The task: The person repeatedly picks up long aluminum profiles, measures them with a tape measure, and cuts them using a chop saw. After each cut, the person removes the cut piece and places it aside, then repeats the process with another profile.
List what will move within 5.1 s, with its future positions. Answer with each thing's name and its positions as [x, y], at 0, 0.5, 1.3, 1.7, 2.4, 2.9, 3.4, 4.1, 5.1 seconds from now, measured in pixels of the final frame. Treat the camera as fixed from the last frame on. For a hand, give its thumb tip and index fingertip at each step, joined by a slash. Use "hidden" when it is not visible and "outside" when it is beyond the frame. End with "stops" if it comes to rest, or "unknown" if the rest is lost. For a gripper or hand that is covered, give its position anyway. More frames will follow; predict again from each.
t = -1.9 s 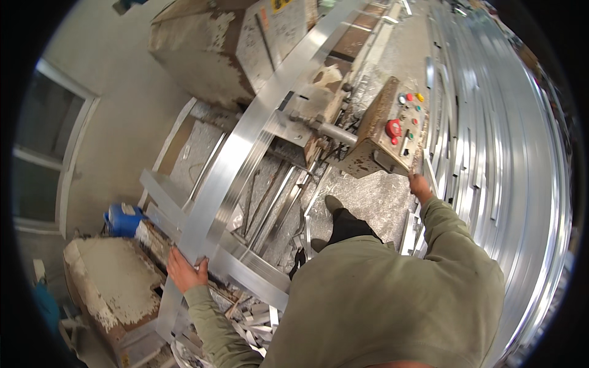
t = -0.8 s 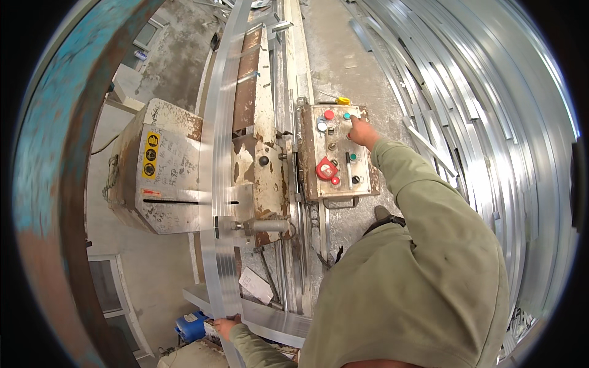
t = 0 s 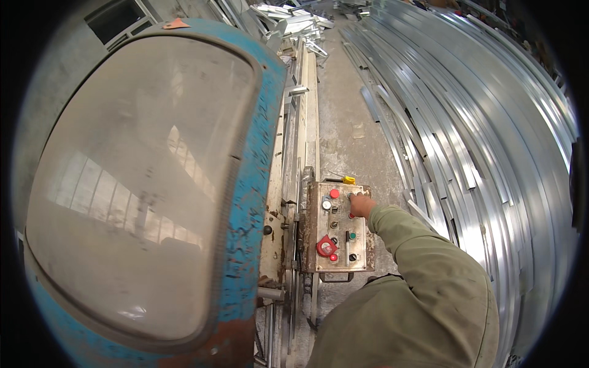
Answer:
long aluminum profile bundle: [215, 276] [214, 343] [211, 334] [211, 336] [210, 335] [210, 336] [211, 337] [210, 336] [207, 325]
left hand: [216, 359]/[194, 359] [220, 366]/[204, 366] [217, 362]/[199, 363] [219, 362]/[199, 363] [218, 362]/[199, 364] [217, 363]/[199, 364] [218, 363]/[200, 364] [219, 361]/[199, 363] [212, 362]/[207, 362]
right hand: [354, 208]/[353, 198] [357, 208]/[354, 197] [359, 194]/[351, 187] [359, 195]/[351, 186] [359, 193]/[352, 186] [360, 192]/[352, 187] [359, 193]/[352, 185] [359, 195]/[353, 186] [362, 241]/[366, 230]

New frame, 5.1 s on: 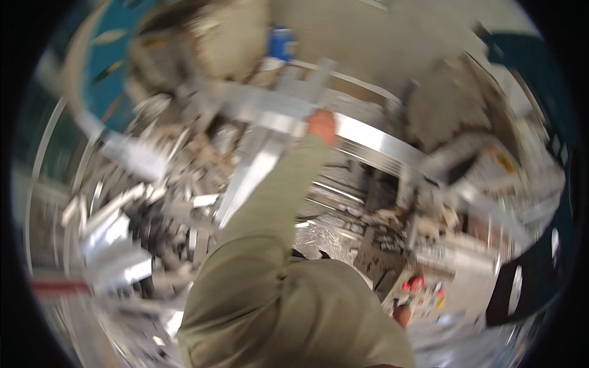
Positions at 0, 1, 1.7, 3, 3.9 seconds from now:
long aluminum profile bundle: [382, 144] [487, 209] stops
short aluminum profile bundle: hidden [349, 134] [352, 136] [280, 110] [292, 117]
left hand: [327, 126]/[326, 118] [315, 140]/[332, 114] [312, 140]/[330, 114] [209, 95]/[201, 84] [245, 98]/[235, 98]
right hand: [392, 301]/[398, 306] [420, 199]/[429, 191] [447, 194]/[450, 189] [355, 117]/[364, 125] [354, 121]/[362, 127]

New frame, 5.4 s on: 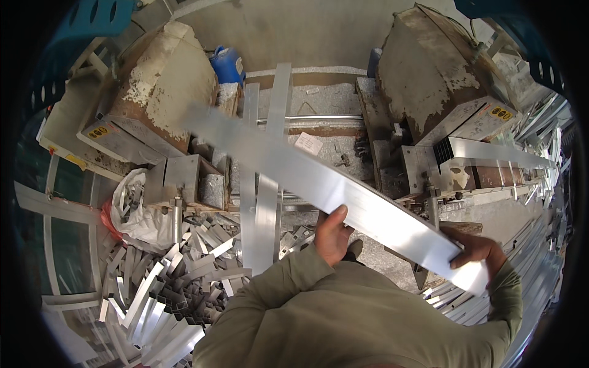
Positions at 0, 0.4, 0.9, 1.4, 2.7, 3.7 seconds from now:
long aluminum profile bundle: [492, 153] [492, 153] [492, 153] [492, 153] [486, 152] [394, 141]
short aluminum profile bundle: [342, 195] [367, 175] [329, 177] [293, 178] [291, 168] [291, 179]
left hand: [341, 204]/[347, 193] [371, 181]/[358, 176] [334, 207]/[329, 198] [293, 266]/[279, 255] [290, 261]/[278, 249] [281, 261]/[270, 247]
right hand: [451, 271]/[439, 228] [408, 243]/[398, 232] [335, 181]/[329, 184] [293, 220]/[304, 206] [478, 149]/[471, 151] [275, 147]/[276, 149]

